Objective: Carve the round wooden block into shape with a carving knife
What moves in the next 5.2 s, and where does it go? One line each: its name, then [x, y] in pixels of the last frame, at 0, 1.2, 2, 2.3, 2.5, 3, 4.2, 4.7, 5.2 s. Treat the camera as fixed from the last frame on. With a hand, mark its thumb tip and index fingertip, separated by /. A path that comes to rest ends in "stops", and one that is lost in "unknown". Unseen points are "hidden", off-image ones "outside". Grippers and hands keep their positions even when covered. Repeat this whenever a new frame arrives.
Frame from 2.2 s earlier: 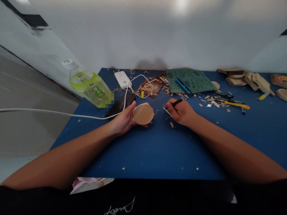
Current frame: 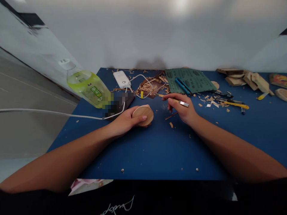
carving knife: [171, 99] [165, 99] [163, 100] [159, 112] [156, 116] [157, 119] [160, 112] [158, 117] [160, 114]
left hand: [148, 117]/[148, 106] [145, 111]/[147, 104] [149, 121]/[151, 113] [152, 128]/[151, 115] [151, 126]/[149, 115] [152, 129]/[150, 118] [149, 129]/[149, 116] [149, 126]/[148, 114] [149, 122]/[147, 112]
right hand: [169, 99]/[164, 98] [167, 100]/[163, 100] [163, 105]/[159, 106] [157, 115]/[156, 115] [156, 121]/[155, 120] [154, 122]/[160, 123] [158, 114]/[163, 116] [157, 119]/[162, 123] [158, 116]/[163, 121]

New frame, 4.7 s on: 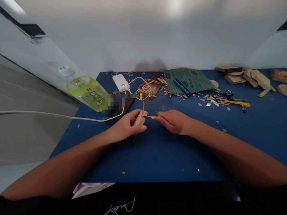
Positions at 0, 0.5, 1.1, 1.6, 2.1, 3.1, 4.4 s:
carving knife: [158, 118] [159, 115] [162, 109] [160, 111] [161, 110] [159, 118] [168, 104]
left hand: [148, 128]/[148, 116] [148, 124]/[147, 114] [147, 122]/[146, 113] [149, 124]/[147, 114] [148, 122]/[147, 113] [151, 130]/[145, 114] [151, 129]/[143, 112]
right hand: [156, 121]/[162, 124] [157, 117]/[163, 122] [160, 110]/[165, 115] [158, 113]/[163, 115] [159, 112]/[164, 115] [155, 120]/[161, 122] [163, 106]/[169, 109]

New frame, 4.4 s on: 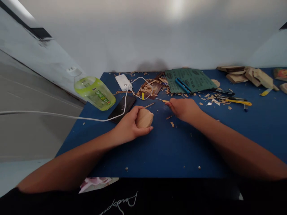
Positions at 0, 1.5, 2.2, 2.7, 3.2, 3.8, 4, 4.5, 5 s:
carving knife: [169, 103] [159, 112] [159, 116] [164, 106] [162, 107] [159, 120] [160, 118] [158, 120] [158, 120]
left hand: [153, 127]/[145, 111] [151, 124]/[142, 108] [153, 127]/[149, 114] [151, 127]/[146, 112] [154, 133]/[148, 115] [154, 133]/[152, 117] [155, 136]/[152, 119] [151, 126]/[154, 111] [153, 132]/[155, 112]
right hand: [164, 105]/[170, 108] [157, 114]/[163, 113] [155, 119]/[160, 120] [161, 108]/[167, 110] [161, 109]/[167, 111] [155, 123]/[161, 123] [157, 116]/[163, 116] [155, 124]/[159, 124] [155, 124]/[159, 123]

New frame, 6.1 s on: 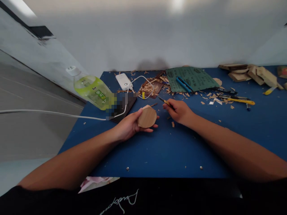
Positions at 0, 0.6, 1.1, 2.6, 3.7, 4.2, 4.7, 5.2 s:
round wooden block: [147, 118] [145, 117] [144, 115] [150, 120] [150, 123] stops
carving knife: [168, 104] [165, 105] [166, 106] [168, 106] [169, 108] [167, 110] [165, 116] [165, 111]
left hand: [143, 109]/[153, 110] [141, 108]/[155, 111] [137, 109]/[154, 110] [148, 116]/[156, 114] [154, 124]/[158, 117] [154, 128]/[158, 115] [156, 131]/[156, 114] [157, 136]/[155, 116]
right hand: [163, 106]/[169, 110] [164, 108]/[163, 107] [162, 110]/[166, 108] [165, 110]/[168, 108] [165, 111]/[167, 109] [163, 113]/[167, 111] [163, 118]/[163, 119] [164, 113]/[170, 116]

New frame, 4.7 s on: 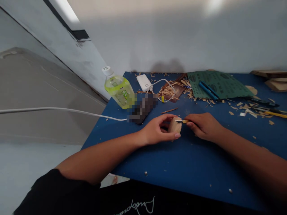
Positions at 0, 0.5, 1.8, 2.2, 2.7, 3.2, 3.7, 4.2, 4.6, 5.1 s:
round wooden block: [175, 127] [175, 128] [182, 121] stops
carving knife: [188, 122] [188, 116] [197, 115] [197, 116] [194, 115] [195, 114] [195, 111] [197, 114] stops
black smartphone: [143, 109] [143, 109] [146, 112] [157, 108] [153, 106] [170, 112] [166, 109] [168, 111] [176, 122] [173, 117]
left hand: [181, 137]/[178, 118] [182, 143]/[178, 120] [155, 114]/[144, 105] [159, 101]/[165, 98] [136, 88]/[159, 93] [169, 131]/[175, 108] [170, 131]/[172, 111] [164, 121]/[171, 105] [168, 129]/[178, 114] [165, 122]/[174, 108]
right hand: [186, 124]/[184, 124] [187, 119]/[192, 122] [186, 118]/[190, 121] [186, 118]/[190, 120] [186, 118]/[189, 120] [186, 118]/[188, 120] [187, 114]/[188, 113] [191, 111]/[185, 102] [186, 122]/[184, 104] [183, 133]/[176, 119]

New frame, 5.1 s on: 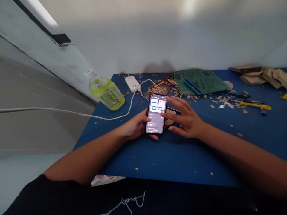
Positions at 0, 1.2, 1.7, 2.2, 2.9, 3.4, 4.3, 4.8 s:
left hand: [150, 120]/[159, 106] [150, 122]/[160, 106] [152, 128]/[161, 107] [153, 130]/[161, 106] [152, 131]/[162, 108] [153, 132]/[162, 108] [156, 124]/[161, 110] [157, 129]/[164, 111]
right hand: [169, 129]/[161, 116] [166, 121]/[168, 96] [164, 130]/[168, 96] [165, 129]/[169, 96] [164, 133]/[170, 96] [165, 129]/[170, 95] [168, 124]/[171, 96] [166, 122]/[172, 96]

